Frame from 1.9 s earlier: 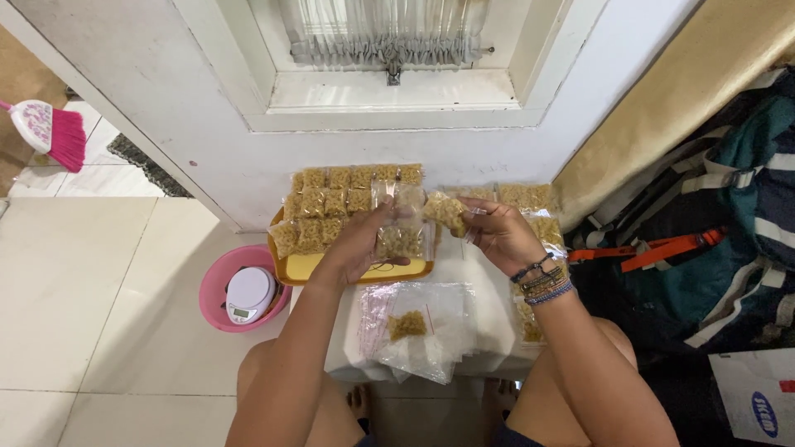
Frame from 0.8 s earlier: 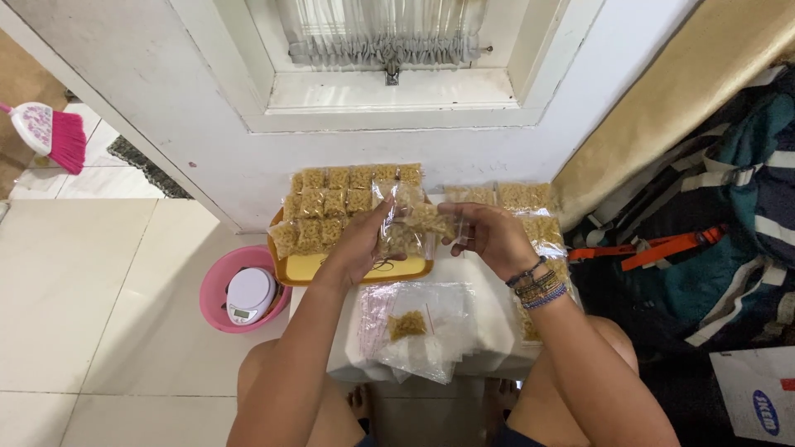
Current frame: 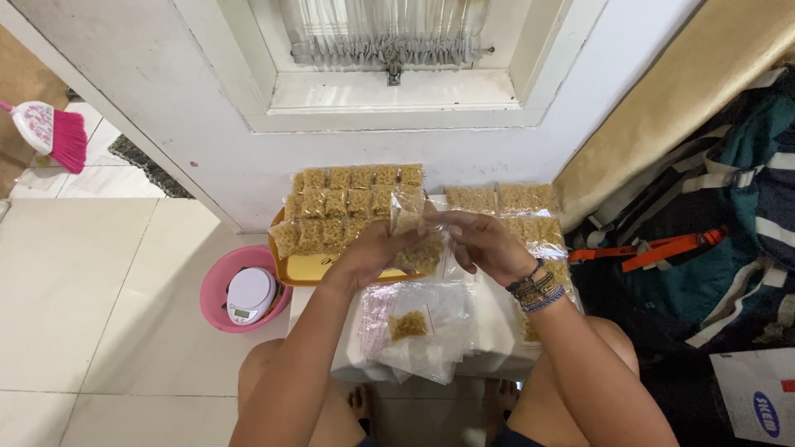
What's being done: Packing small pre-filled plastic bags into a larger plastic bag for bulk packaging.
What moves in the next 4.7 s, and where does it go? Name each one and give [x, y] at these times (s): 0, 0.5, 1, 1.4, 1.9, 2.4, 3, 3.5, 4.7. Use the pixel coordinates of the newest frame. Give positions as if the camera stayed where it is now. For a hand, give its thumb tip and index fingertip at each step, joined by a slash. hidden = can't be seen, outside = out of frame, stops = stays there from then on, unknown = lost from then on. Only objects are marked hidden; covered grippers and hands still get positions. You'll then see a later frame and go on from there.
left hand: [423, 230]/[424, 236] [406, 210]/[416, 230] [401, 207]/[417, 228] [410, 209]/[413, 232] [419, 247]/[419, 225] [403, 212]/[410, 225] [420, 245]/[419, 223] [412, 255]/[414, 227] [418, 241]/[419, 224]
right hand: [455, 228]/[435, 218] [448, 232]/[437, 216] [448, 237]/[438, 218] [448, 236]/[439, 218] [451, 235]/[445, 214] [448, 233]/[440, 216] [463, 222]/[452, 213] [462, 223]/[447, 216] [458, 232]/[447, 219]

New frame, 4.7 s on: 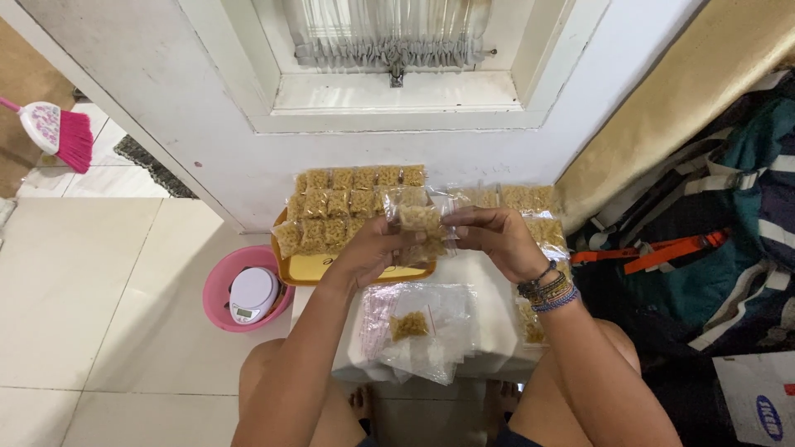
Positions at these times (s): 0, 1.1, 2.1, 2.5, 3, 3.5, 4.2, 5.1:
large clear zip bag: [419, 223] [413, 218] [411, 223] [395, 204] [379, 194] [378, 196] [387, 191] [400, 234]
small packet of macaroni: hidden hidden hidden hidden hidden [425, 218] [467, 205] [480, 219]
left hand: [420, 240]/[421, 224] [421, 248]/[417, 226] [413, 214]/[406, 232] [386, 206]/[387, 210] [366, 200]/[363, 202] [367, 199]/[349, 215] [386, 190]/[366, 211] [390, 232]/[392, 231]
right hand: [460, 231]/[449, 219] [456, 233]/[446, 216] [447, 239]/[438, 216] [458, 213]/[457, 190] [410, 248]/[400, 235] [429, 223]/[428, 212] [464, 214]/[483, 207] [468, 200]/[476, 218]

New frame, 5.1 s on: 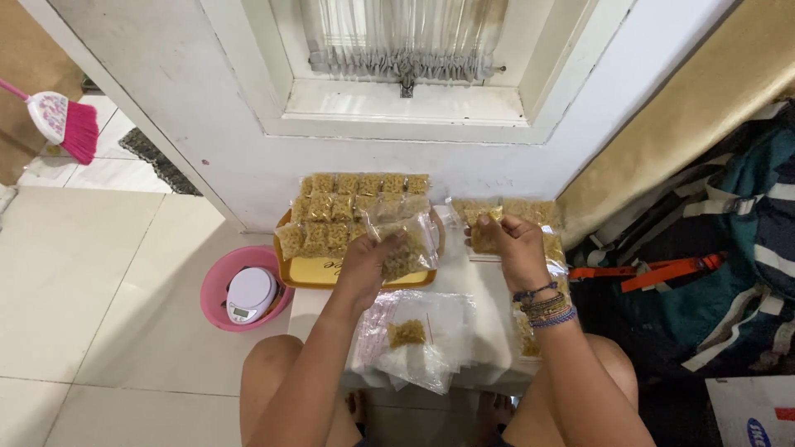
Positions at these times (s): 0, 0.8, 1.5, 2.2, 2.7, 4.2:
large clear zip bag: [405, 242] [405, 248] [415, 257] [419, 258] [427, 259] [428, 264]
small packet of macaroni: [486, 231] [485, 247] [474, 238] [462, 251] [451, 243] [423, 245]
left hand: [396, 239]/[397, 238] [392, 251]/[393, 244] [414, 253]/[412, 246] [412, 246]/[412, 248] [413, 244]/[406, 253] [431, 257]/[428, 249]
right hand: [474, 212]/[481, 230] [484, 231]/[480, 231] [487, 237]/[485, 223] [478, 246]/[472, 232] [476, 248]/[479, 226] [468, 251]/[453, 244]

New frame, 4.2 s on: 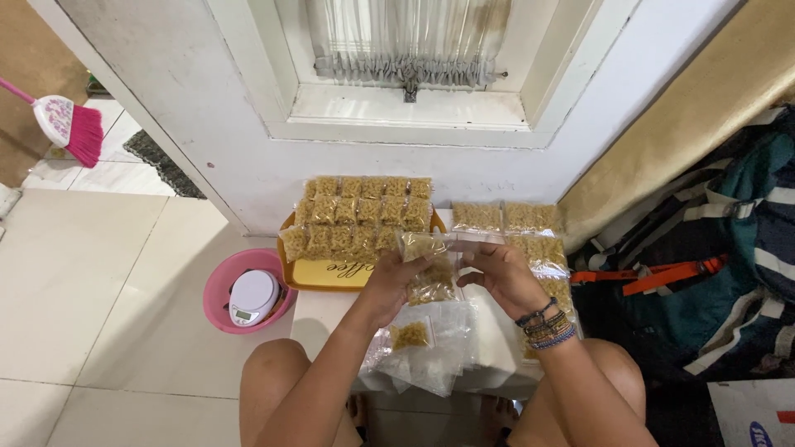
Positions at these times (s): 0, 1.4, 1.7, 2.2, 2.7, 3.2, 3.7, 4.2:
left hand: [432, 260]/[430, 253] [423, 257]/[418, 253] [418, 254]/[417, 250] [426, 265]/[420, 261] [425, 256]/[424, 262] [437, 267]/[434, 258] [444, 252]/[414, 268] [428, 249]/[411, 272]
right hand: [469, 254]/[454, 248] [478, 246]/[470, 239] [470, 257]/[463, 249] [460, 268]/[460, 261] [456, 262]/[459, 256] [453, 263]/[456, 259] [456, 264]/[458, 257] [460, 258]/[465, 252]

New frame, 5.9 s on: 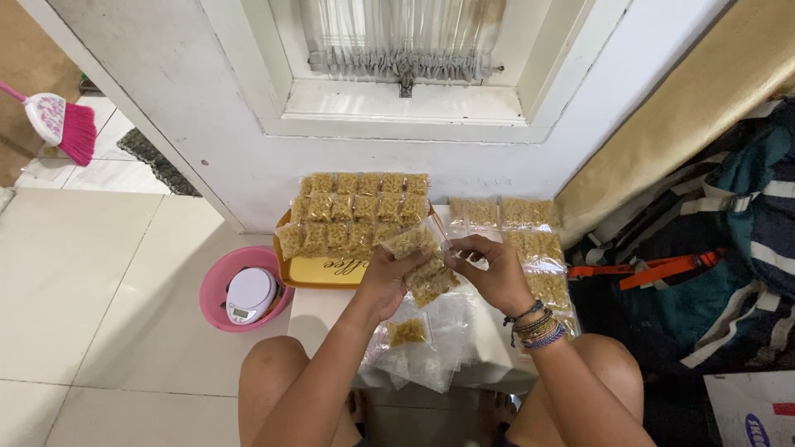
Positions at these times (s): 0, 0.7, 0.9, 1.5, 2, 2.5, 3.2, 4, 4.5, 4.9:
large clear zip bag: [422, 258] [419, 249] [424, 250] [439, 243] [442, 243] [445, 244] [448, 245] [440, 250] [436, 250] [439, 262]
left hand: [428, 254]/[421, 241] [420, 242]/[410, 238] [422, 246]/[411, 236] [431, 254]/[431, 255] [446, 250]/[438, 267] [426, 247]/[429, 242] [420, 244]/[419, 234] [430, 249]/[420, 246] [424, 243]/[414, 241] [418, 245]/[412, 239]
right hand: [446, 263]/[448, 247] [458, 242]/[477, 223] [449, 248]/[442, 248] [467, 238]/[463, 233] [472, 237]/[466, 234] [472, 235]/[465, 230] [472, 240]/[467, 233] [465, 247]/[460, 237] [473, 243]/[465, 235] [477, 244]/[470, 235]

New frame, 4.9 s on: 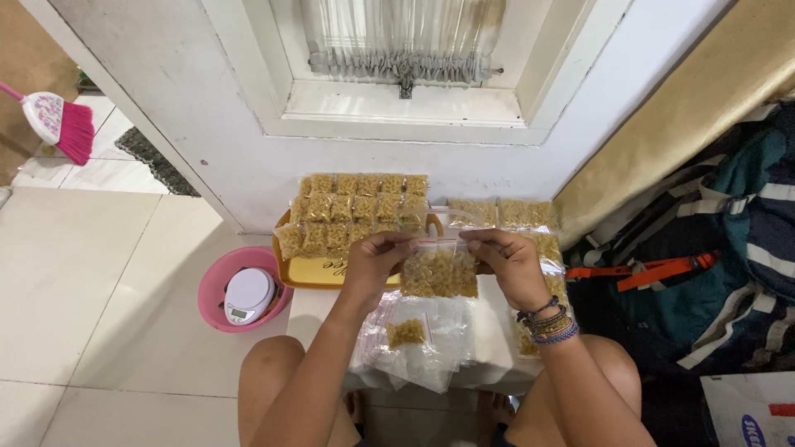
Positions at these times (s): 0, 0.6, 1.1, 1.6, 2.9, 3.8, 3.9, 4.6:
large clear zip bag: [439, 263] [444, 273] [442, 276] [439, 269] [455, 247] [447, 267] [443, 264] [448, 261]
left hand: [417, 246]/[411, 240] [406, 247]/[408, 238] [399, 244]/[407, 243] [404, 247]/[407, 230] [423, 272]/[410, 226] [445, 267]/[428, 272] [444, 263]/[431, 264] [435, 261]/[426, 265]
right hand: [476, 245]/[469, 236] [488, 244]/[475, 237] [489, 253]/[475, 253] [462, 263]/[464, 252] [488, 245]/[482, 244] [460, 256]/[477, 279] [462, 265]/[473, 274] [470, 259]/[473, 256]

